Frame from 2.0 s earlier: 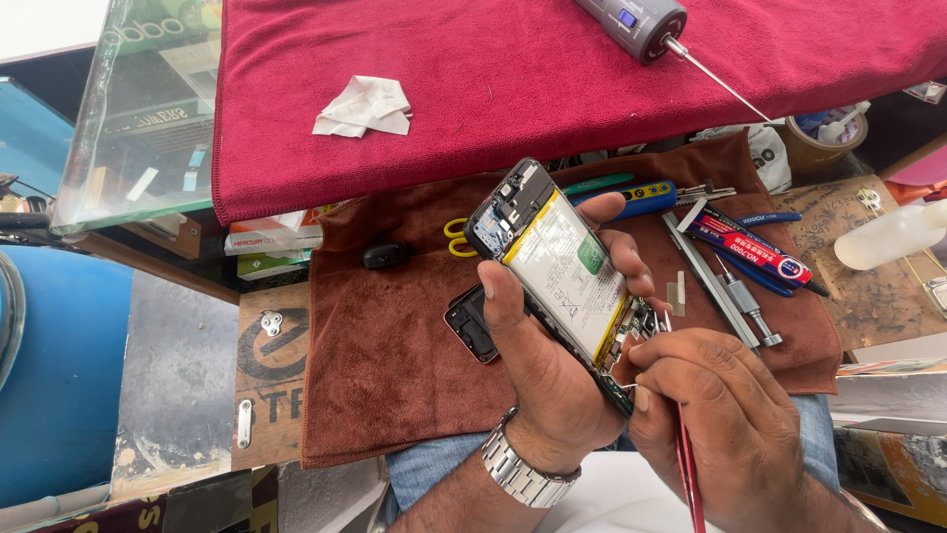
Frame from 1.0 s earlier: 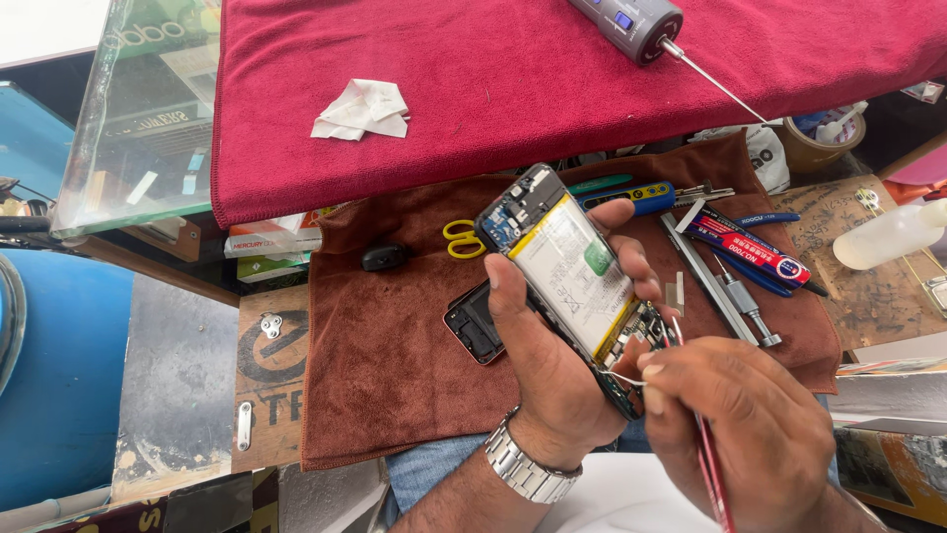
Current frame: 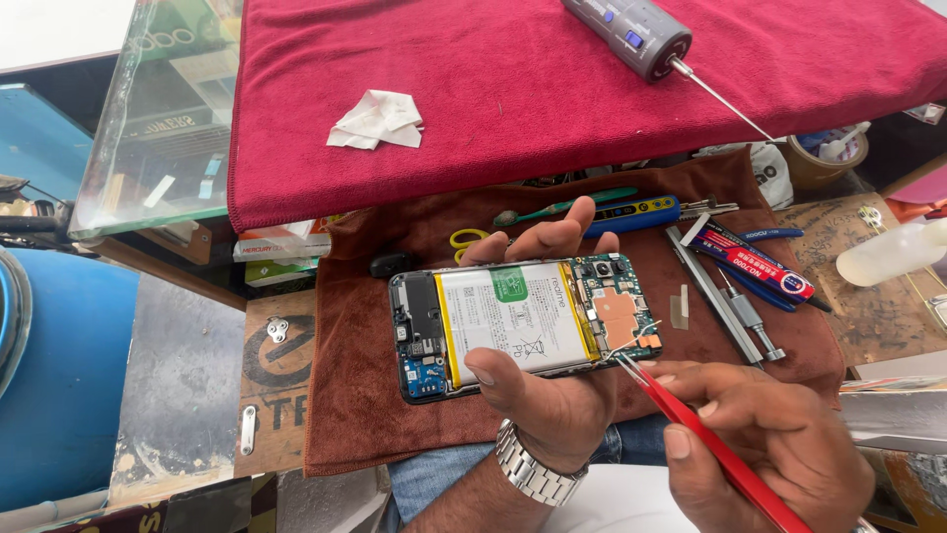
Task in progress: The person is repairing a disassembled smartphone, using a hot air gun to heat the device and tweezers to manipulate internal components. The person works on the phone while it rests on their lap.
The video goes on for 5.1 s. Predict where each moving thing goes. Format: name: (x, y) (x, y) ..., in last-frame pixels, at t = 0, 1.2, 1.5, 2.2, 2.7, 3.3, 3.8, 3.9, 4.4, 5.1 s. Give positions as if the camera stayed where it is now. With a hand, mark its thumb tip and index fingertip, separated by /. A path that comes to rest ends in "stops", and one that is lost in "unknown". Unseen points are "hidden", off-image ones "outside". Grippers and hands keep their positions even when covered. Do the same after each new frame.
opened smartphone with exposed battery: (521, 323) (544, 319) (551, 315) (561, 296) (563, 298) (580, 314) (571, 298) stops
red tweezers: (713, 444) (722, 447) (712, 445) (780, 448) (740, 303) (886, 371) (867, 370) (866, 371) (849, 364) (817, 350)
left hand: (470, 360)/(500, 232) (553, 315)/(511, 240) (558, 316)/(522, 237) (537, 292)/(535, 192) (533, 293)/(534, 191) (544, 307)/(571, 227) (546, 300)/(581, 201) (547, 300)/(583, 200) (551, 298)/(589, 210) (542, 297)/(587, 216)
right hand: (681, 423)/(716, 401) (677, 412)/(701, 392) (664, 420)/(696, 406) (728, 415)/(786, 406) (693, 340)/(719, 293) (850, 355)/(863, 353) (781, 350)/(811, 345) (778, 348)/(808, 344) (780, 347)/(795, 331) (774, 339)/(781, 322)

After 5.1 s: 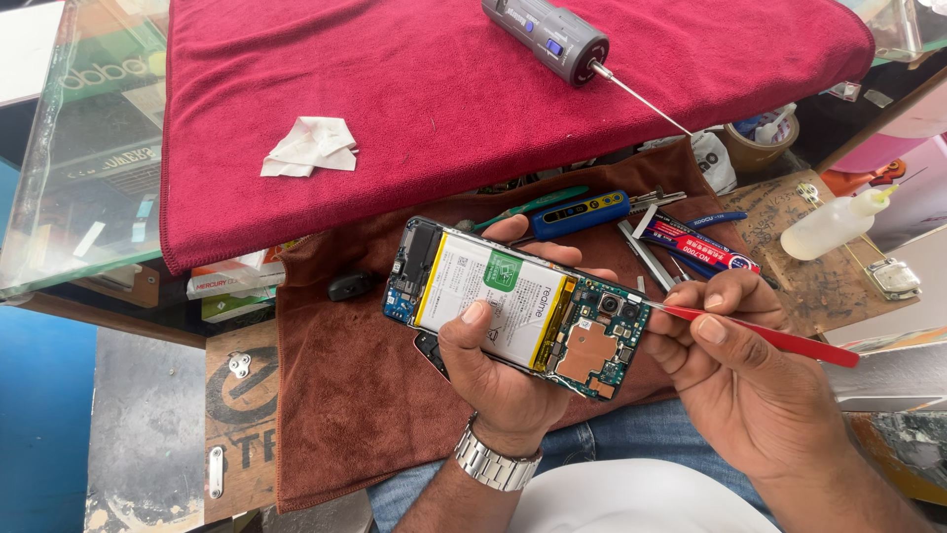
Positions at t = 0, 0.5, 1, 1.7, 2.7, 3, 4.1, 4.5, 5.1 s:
opened smartphone with exposed battery: (515, 308) (513, 302) (516, 297) (142, 320) (472, 311) (473, 310) (510, 310) (421, 279) (357, 285)
red tweezers: (752, 330) (772, 344) (770, 338) (564, 304) (775, 360) (775, 398) (744, 430) (745, 370) (571, 355)
square black camera module: (610, 303) (610, 303) (610, 303) (610, 303) (610, 303) (610, 303) (613, 315) (583, 323) hidden
tiny camera module: (630, 311) (628, 303) (633, 302) (489, 309) hidden hidden hidden hidden hidden
left hand: (480, 307)/(522, 221) (481, 305)/(518, 223) (490, 301)/(527, 223) (70, 349)/(68, 237) (371, 302)/(511, 249) (364, 295)/(493, 242) (426, 266)/(530, 237) (331, 242)/(445, 211) (211, 292)/(390, 218)
right hand: (712, 324)/(717, 306) (708, 327)/(718, 311) (705, 327)/(717, 316) (524, 306)/(530, 299) (715, 367)/(726, 343) (706, 383)/(728, 353) (650, 404)/(689, 364) (681, 345)/(707, 320) (529, 339)/(536, 346)

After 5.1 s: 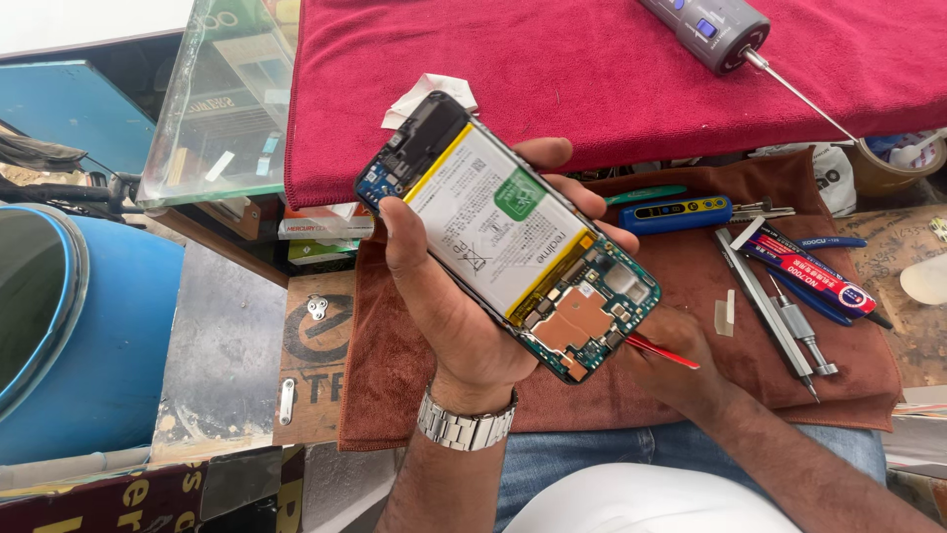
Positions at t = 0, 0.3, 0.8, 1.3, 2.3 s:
opened smartphone with exposed battery: (506, 234) (499, 231) (514, 250) (532, 304) (548, 408)
red tweezers: (660, 352) (699, 283) (692, 314) stops
left hand: (373, 217)/(550, 172) (354, 218)/(542, 170) (361, 239)/(527, 160) (360, 303)/(541, 198) (304, 527)/(523, 251)
right hand: (616, 328)/(622, 337) (682, 300)/(695, 296) (685, 352)/(696, 314) (691, 358)/(705, 309) (692, 345)/(707, 308)

